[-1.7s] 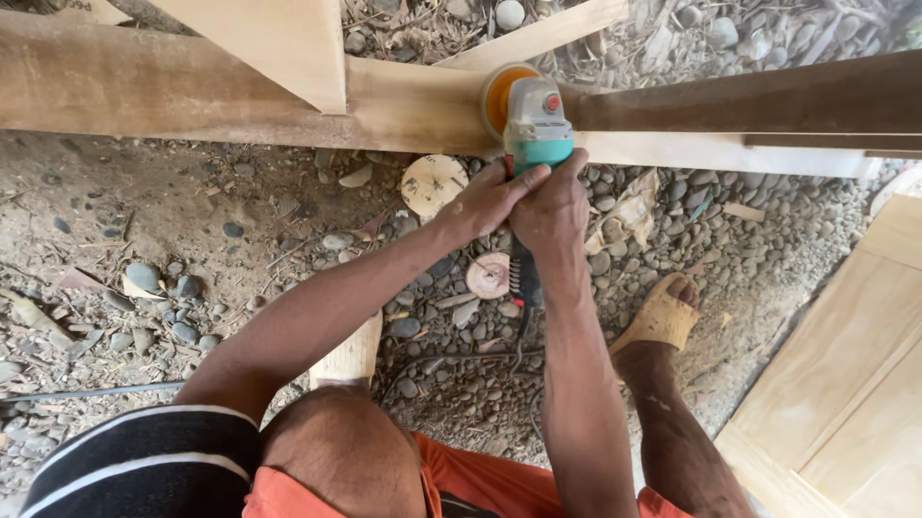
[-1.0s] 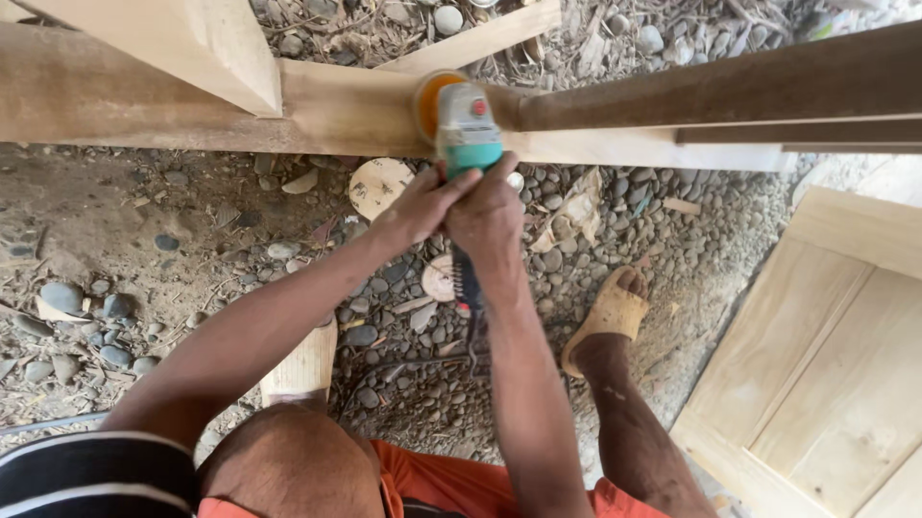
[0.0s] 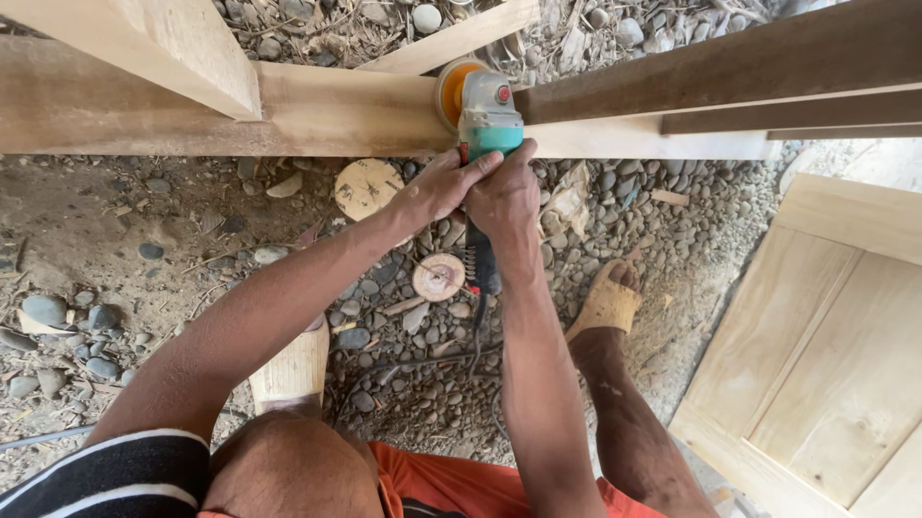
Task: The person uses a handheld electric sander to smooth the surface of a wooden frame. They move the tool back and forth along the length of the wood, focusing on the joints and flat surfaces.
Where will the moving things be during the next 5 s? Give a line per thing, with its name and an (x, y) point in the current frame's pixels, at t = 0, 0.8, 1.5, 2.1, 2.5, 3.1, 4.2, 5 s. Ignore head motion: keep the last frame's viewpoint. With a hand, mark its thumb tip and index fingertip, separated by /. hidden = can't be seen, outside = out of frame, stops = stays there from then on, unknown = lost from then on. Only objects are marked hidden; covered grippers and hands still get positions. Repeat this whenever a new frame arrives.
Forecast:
teal and grey electric sander with orange disc: (491, 141) (419, 175) (410, 176) (410, 162) (395, 170) (393, 169) (472, 197) (507, 216)
left hand: (498, 157)/(490, 186) (423, 191)/(424, 192) (415, 194)/(419, 190) (414, 178)/(424, 182) (397, 189)/(404, 186) (391, 190)/(401, 191) (472, 215)/(472, 222) (509, 231)/(503, 235)
right hand: (475, 162)/(512, 158) (411, 184)/(435, 184) (409, 192)/(436, 188) (390, 180)/(435, 175) (382, 182)/(419, 170) (370, 185)/(417, 181) (454, 215)/(491, 212) (496, 229)/(529, 222)

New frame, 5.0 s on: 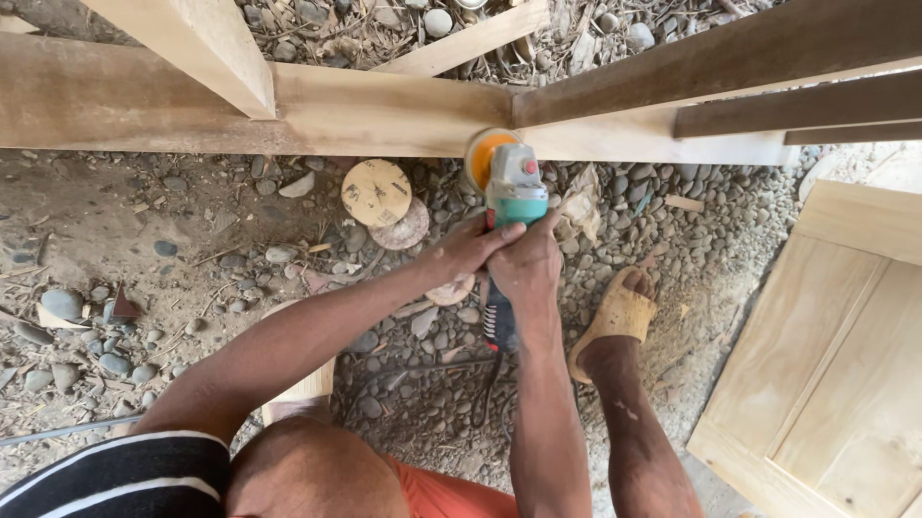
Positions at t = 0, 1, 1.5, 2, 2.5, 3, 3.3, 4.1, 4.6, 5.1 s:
teal and grey electric sander with orange disc: (517, 209) (484, 182) (461, 157) (461, 145) (457, 138) (432, 131) (485, 134) (486, 154) (398, 133) (360, 121)
left hand: (519, 223)/(513, 230) (485, 199)/(483, 208) (462, 175)/(465, 184) (458, 161)/(461, 174) (458, 153)/(467, 164) (429, 148)/(442, 164) (488, 149)/(494, 167) (487, 170)/(492, 172) (395, 148)/(410, 167) (351, 135)/(371, 150)
right hand: (506, 221)/(540, 215) (474, 198)/(505, 192) (452, 180)/(485, 173) (448, 165)/(483, 159) (434, 150)/(481, 138) (418, 156)/(456, 143) (467, 152)/(507, 145) (464, 169)/(510, 159) (378, 149)/(420, 145) (345, 141)/(381, 134)

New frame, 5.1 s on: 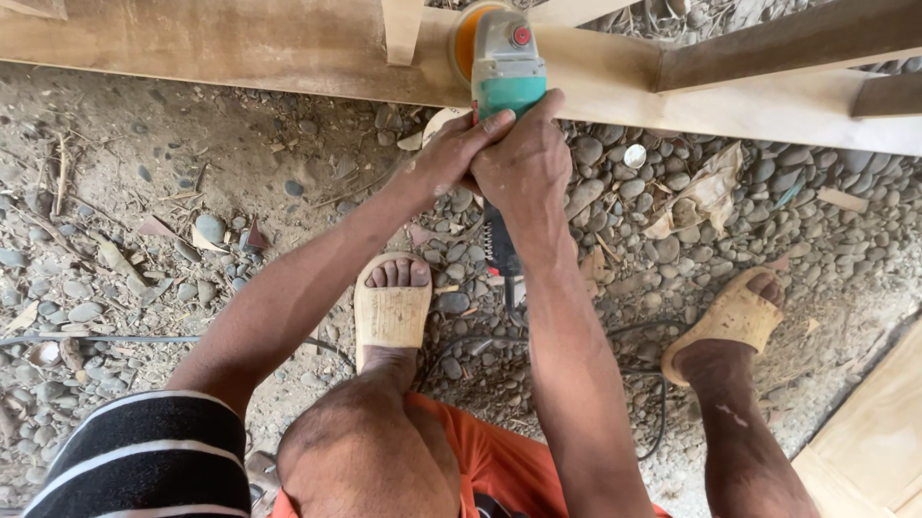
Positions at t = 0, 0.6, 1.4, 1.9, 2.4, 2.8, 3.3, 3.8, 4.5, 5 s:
teal and grey electric sander with orange disc: (510, 95) (481, 60) (484, 85) (479, 102) (479, 129) (517, 172) (473, 181) (406, 179) (397, 166) (442, 172)
left hand: (503, 111)/(508, 127) (479, 79)/(487, 97) (477, 105)/(487, 122) (471, 122)/(483, 138) (472, 148)/(480, 155) (512, 189)/(516, 189) (466, 202)/(478, 187) (403, 199)/(423, 187) (393, 190)/(421, 180) (434, 195)/(459, 188)
right hand: (493, 116)/(531, 111) (469, 88)/(509, 75) (466, 117)/(507, 103) (461, 131)/(503, 118) (464, 155)/(505, 138) (504, 196)/(535, 182) (453, 197)/(498, 176) (396, 206)/(438, 179) (392, 201)/(428, 175) (431, 195)/(474, 174)

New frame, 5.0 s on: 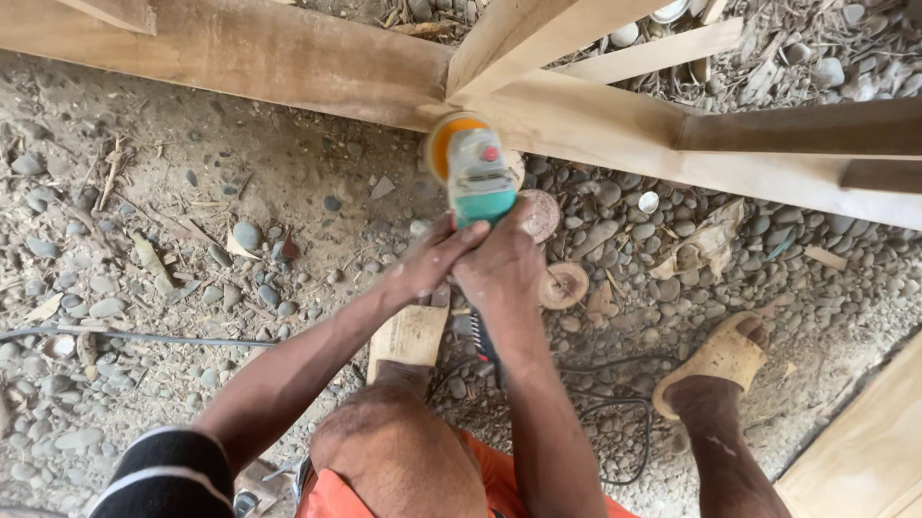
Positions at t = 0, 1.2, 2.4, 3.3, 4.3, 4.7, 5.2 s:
teal and grey electric sander with orange disc: (483, 203) (493, 201) (620, 172) (671, 160) (660, 198) (625, 171) (624, 166)
left hand: (477, 225)/(493, 218) (496, 223)/(507, 219) (538, 109)/(568, 61) (571, 104)/(571, 42) (484, 200)/(497, 146) (411, 170)/(400, 100) (335, 122)/(316, 13)
right hand: (471, 224)/(512, 207) (487, 231)/(522, 206) (595, 201)/(645, 180) (633, 185)/(695, 175) (620, 216)/(682, 211) (597, 201)/(654, 178) (598, 197)/(645, 181)

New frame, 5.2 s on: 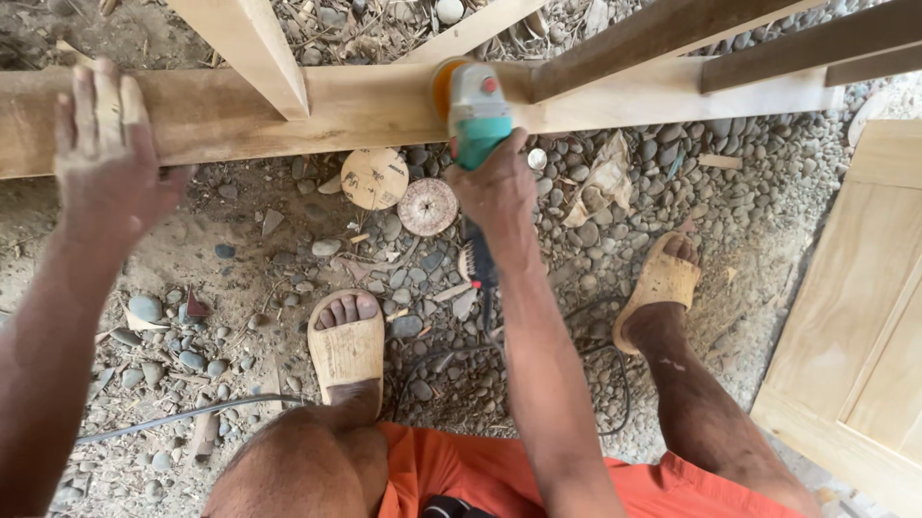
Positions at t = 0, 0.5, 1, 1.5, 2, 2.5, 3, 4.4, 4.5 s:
teal and grey electric sander with orange disc: (481, 135) (517, 228) (672, 272) (690, 313) (571, 281) (572, 296) (559, 312) (450, 217) (437, 200)
left hand: (191, 179)/(120, 82) (142, 160)/(72, 83) (115, 137)/(73, 51) (128, 128)/(100, 59) (252, 257)/(208, 215) (170, 351)/(161, 353) (374, 275)/(336, 280) (456, 273)/(477, 267) (428, 253)/(451, 244)
right hand: (467, 172)/(507, 143) (513, 272)/(555, 202) (682, 283)/(703, 269) (656, 323)/(669, 309) (556, 296)/(548, 281) (585, 322)/(550, 296) (570, 336)/(536, 303) (433, 267)/(470, 207) (399, 237)/(436, 178)

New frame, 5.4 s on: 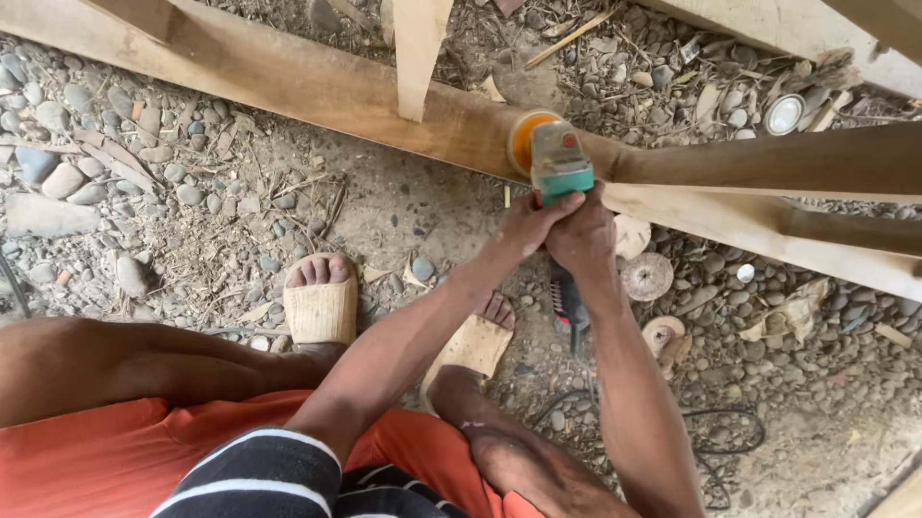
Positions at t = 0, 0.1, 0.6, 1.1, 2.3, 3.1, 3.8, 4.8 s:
teal and grey electric sander with orange disc: (565, 181) (558, 177) (571, 191) (506, 175) (617, 187) (632, 186) (608, 241) (618, 239)
left hand: (577, 200)/(568, 202) (564, 196)/(556, 200) (583, 208)/(570, 209) (518, 190)/(516, 195) (620, 202)/(598, 201) (637, 200)/(609, 203) (619, 263)/(596, 239) (627, 257)/(605, 227)
right hand: (543, 198)/(582, 189) (538, 193)/(575, 188) (551, 209)/(588, 198) (506, 193)/(539, 178) (597, 198)/(627, 210) (611, 196)/(639, 209) (610, 253)/(615, 253) (620, 251)/(628, 247)

